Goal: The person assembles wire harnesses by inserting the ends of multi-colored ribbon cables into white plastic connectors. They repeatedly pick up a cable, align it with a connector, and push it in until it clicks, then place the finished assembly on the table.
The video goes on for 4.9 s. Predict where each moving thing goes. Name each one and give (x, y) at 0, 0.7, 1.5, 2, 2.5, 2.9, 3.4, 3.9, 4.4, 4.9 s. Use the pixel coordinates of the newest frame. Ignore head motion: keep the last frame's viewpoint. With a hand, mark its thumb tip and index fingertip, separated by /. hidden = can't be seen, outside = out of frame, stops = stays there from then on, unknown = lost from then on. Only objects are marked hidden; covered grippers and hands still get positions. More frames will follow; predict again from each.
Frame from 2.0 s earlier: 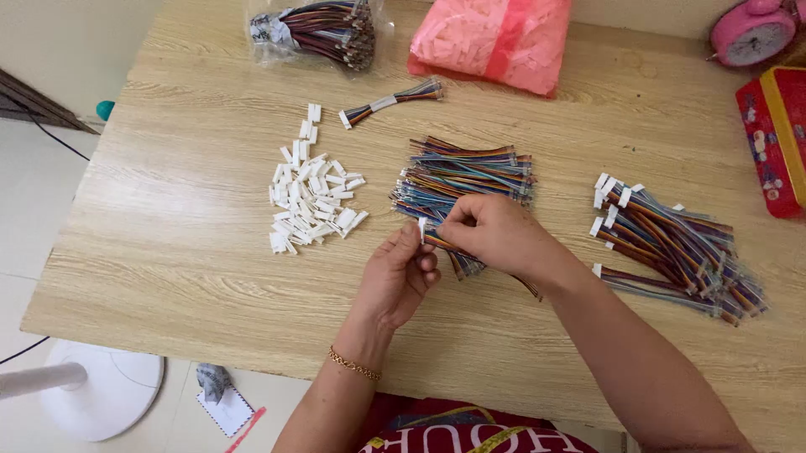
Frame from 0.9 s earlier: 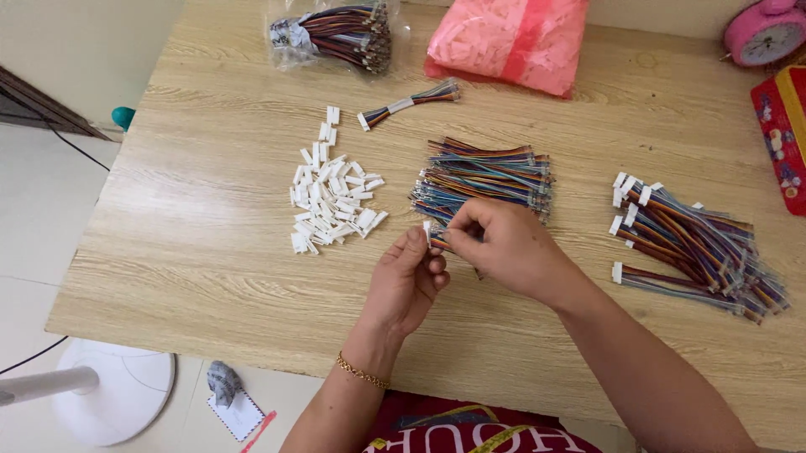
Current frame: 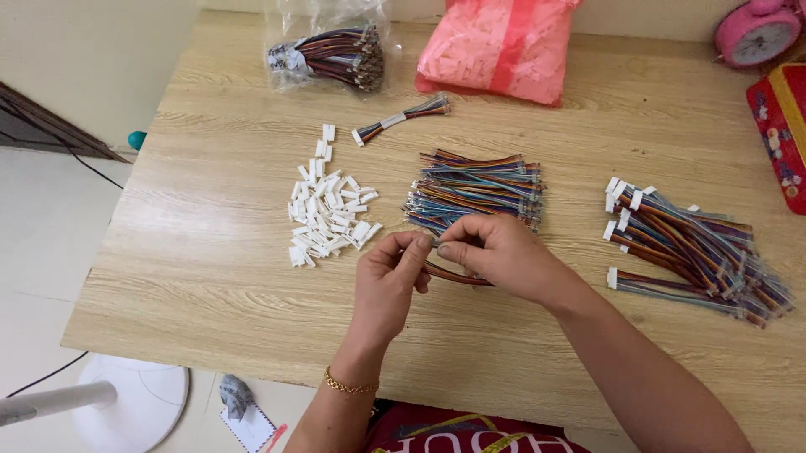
multi-colored ribbon cable: (458, 277) (458, 277) (461, 274) (457, 269) (438, 263) stops
left hand: (424, 241)/(431, 242) (420, 242)/(431, 247) (430, 250)/(434, 229) (420, 257)/(430, 237) stops
right hand: (443, 248)/(442, 251) (444, 252)/(450, 256) (447, 241)/(449, 251) (452, 240)/(452, 246) (444, 264)/(455, 264) stops

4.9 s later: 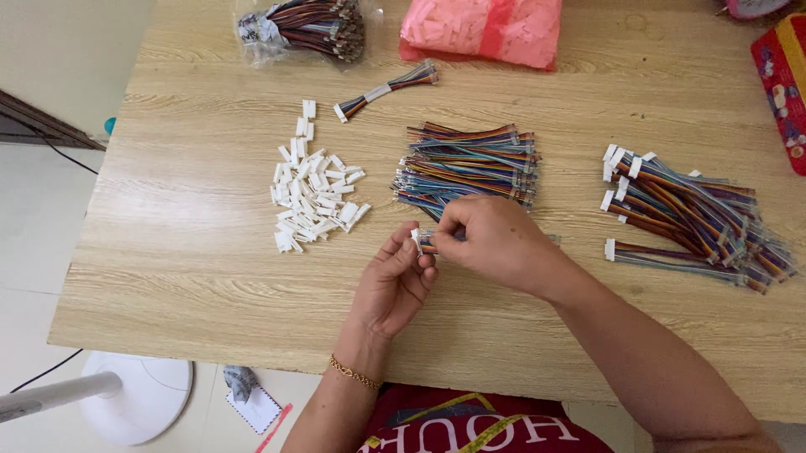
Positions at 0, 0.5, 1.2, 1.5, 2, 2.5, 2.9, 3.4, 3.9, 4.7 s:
multi-colored ribbon cable: (431, 244) (429, 244) (432, 242) (432, 241) (427, 243) (431, 245) (437, 247) (436, 242) (456, 253) (453, 251)
left hand: (408, 241)/(415, 225) (407, 240)/(412, 225) (410, 238)/(421, 220) (415, 238)/(429, 237) (414, 239)/(425, 237) (419, 240)/(430, 235) (423, 243)/(433, 236) (422, 240)/(429, 230) (423, 240)/(432, 233) (424, 244)/(434, 236)

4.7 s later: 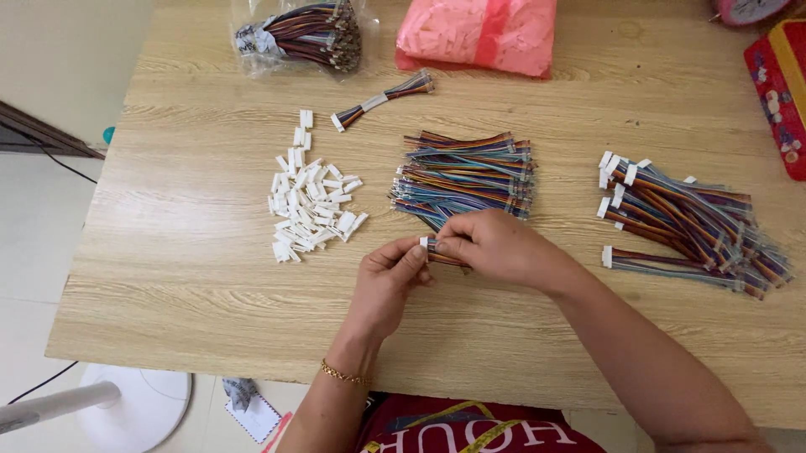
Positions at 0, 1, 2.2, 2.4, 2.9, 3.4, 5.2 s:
white plastic connector: (424, 243) (627, 156) (642, 148) stops
multi-colored ribbon cable: (450, 258) (647, 168) (696, 177) stops
multi-colored ribbon cable: hidden hidden (407, 197) (408, 170) (402, 173) (414, 158) (436, 209)
left hand: (421, 250)/(431, 242) (416, 245)/(420, 225) (459, 208)/(456, 163) (441, 203)/(451, 190) (426, 191)/(441, 196) (431, 176)/(447, 187) unknown
right hand: (438, 249)/(443, 252) (633, 154)/(639, 147) (489, 185)/(471, 186) (475, 197)/(447, 201) (461, 202)/(457, 209) (484, 194)/(476, 193) (452, 210)/(456, 194)

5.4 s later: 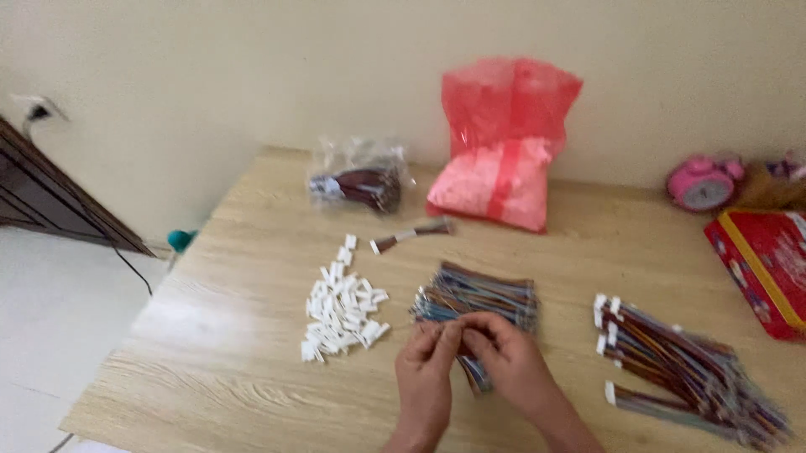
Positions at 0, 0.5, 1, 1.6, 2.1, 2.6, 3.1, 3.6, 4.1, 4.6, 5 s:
multi-colored ribbon cable: (461, 330) (468, 353) (465, 358) (467, 355) (477, 358) (463, 366) (464, 370) (459, 371) (458, 371) (476, 355) (474, 356)
left hand: (451, 330)/(459, 324) (455, 340)/(463, 334) (443, 342)/(459, 344) (454, 352)/(463, 354) (456, 362)/(465, 360) (443, 361)/(460, 366) (428, 359)/(450, 366) (442, 365)/(450, 373) (438, 362)/(446, 368) (399, 332)/(394, 328) (427, 345)/(428, 328)
right hand: (472, 333)/(469, 321) (465, 348)/(462, 359) (464, 360)/(458, 367) (463, 362)/(458, 368) (471, 363)/(466, 368) (464, 374)/(458, 376) (466, 374)/(466, 380) (459, 376)/(456, 380) (460, 373)/(456, 377) (470, 358)/(467, 361) (469, 360)/(467, 363)

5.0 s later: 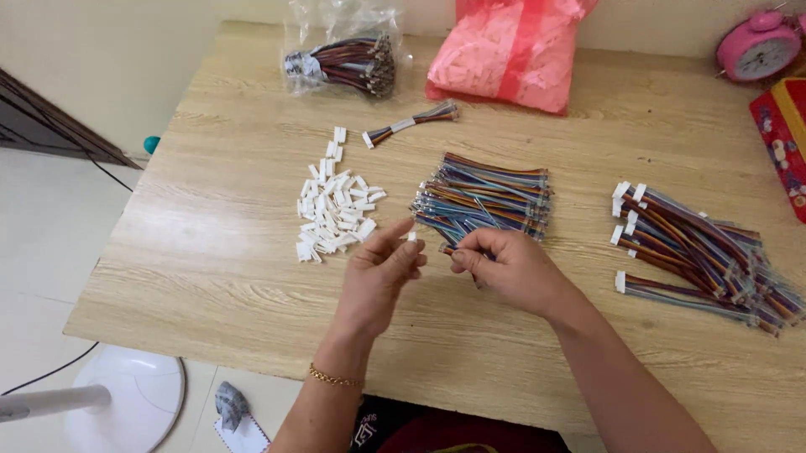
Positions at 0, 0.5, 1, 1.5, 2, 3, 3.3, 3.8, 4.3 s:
multi-colored ribbon cable: (463, 254) (458, 261) (465, 264) (476, 271) (477, 273) (505, 261) (518, 254) (518, 265) (520, 263)
white plastic connector: (412, 237) (437, 262) (424, 256) (427, 258) (432, 260) (447, 243) (460, 231) (463, 240) (461, 243)
left hand: (414, 245)/(415, 229) (441, 277)/(440, 247) (421, 262)/(425, 238) (419, 262)/(425, 241) (425, 265)/(429, 245) (443, 252)/(446, 226) (454, 242)/(461, 220) (457, 248)/(466, 228) (457, 253)/(463, 229)
right hand: (458, 258)/(457, 262) (457, 265)/(456, 274) (461, 266)/(460, 274) (457, 275)/(460, 278) (456, 279)/(461, 278) (477, 267)/(484, 267) (492, 264)/(496, 262) (493, 272)/(498, 269) (491, 270)/(495, 270)

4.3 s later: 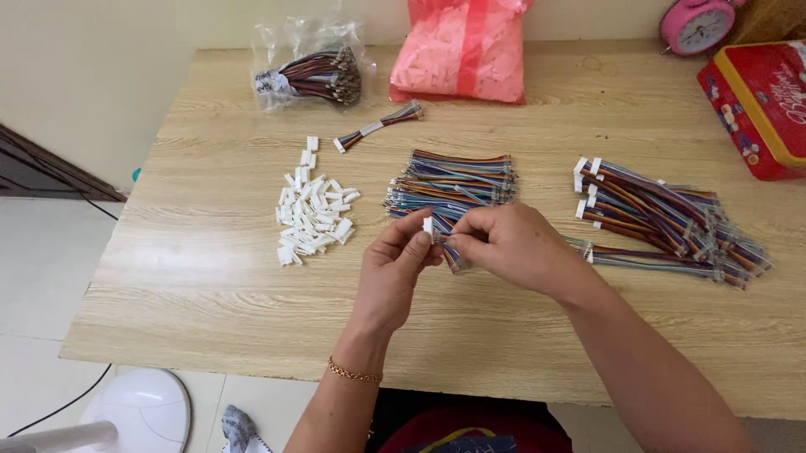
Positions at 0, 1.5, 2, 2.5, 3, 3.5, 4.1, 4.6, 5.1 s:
multi-colored ribbon cable: (481, 238) (474, 239) (473, 239) (472, 241) (467, 241) (465, 238) (469, 237) (447, 248) (448, 246)
left hand: (424, 235)/(429, 214) (422, 235)/(430, 219) (421, 236)/(426, 217) (421, 237)/(432, 238) (416, 236)/(428, 241) (412, 237)/(425, 241) (414, 235)/(420, 241) (409, 234)/(420, 241) (407, 232)/(422, 239)

